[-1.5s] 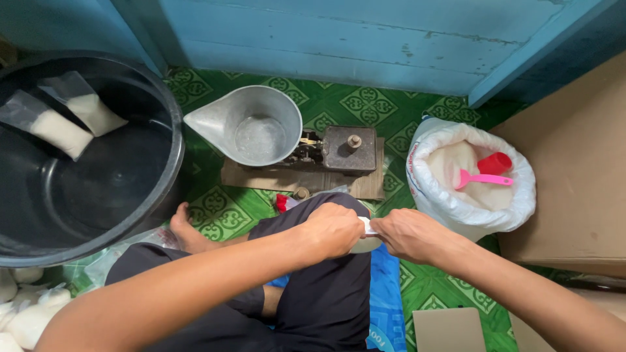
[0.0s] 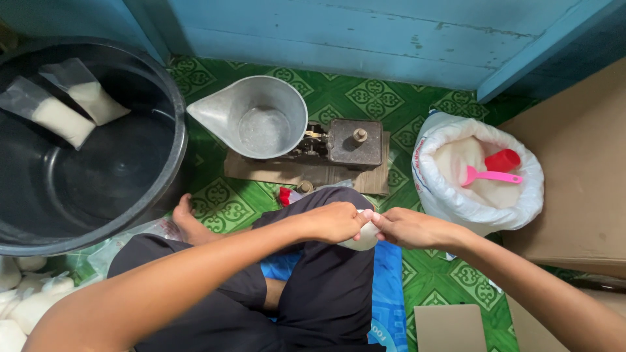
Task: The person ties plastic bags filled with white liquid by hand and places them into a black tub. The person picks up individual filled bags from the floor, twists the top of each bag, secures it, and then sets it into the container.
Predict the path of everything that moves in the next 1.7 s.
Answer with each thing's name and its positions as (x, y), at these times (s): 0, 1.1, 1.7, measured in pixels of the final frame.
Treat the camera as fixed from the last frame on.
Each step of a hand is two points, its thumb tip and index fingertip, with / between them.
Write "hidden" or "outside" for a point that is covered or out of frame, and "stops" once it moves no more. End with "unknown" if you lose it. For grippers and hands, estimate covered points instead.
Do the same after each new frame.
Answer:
small filled white plastic bag: (363, 236) (362, 211) (371, 220)
left hand: (370, 209)/(358, 244) (369, 209)/(358, 220) (368, 223)/(366, 236)
right hand: (371, 214)/(385, 239) (368, 214)/(368, 225) (374, 226)/(378, 235)

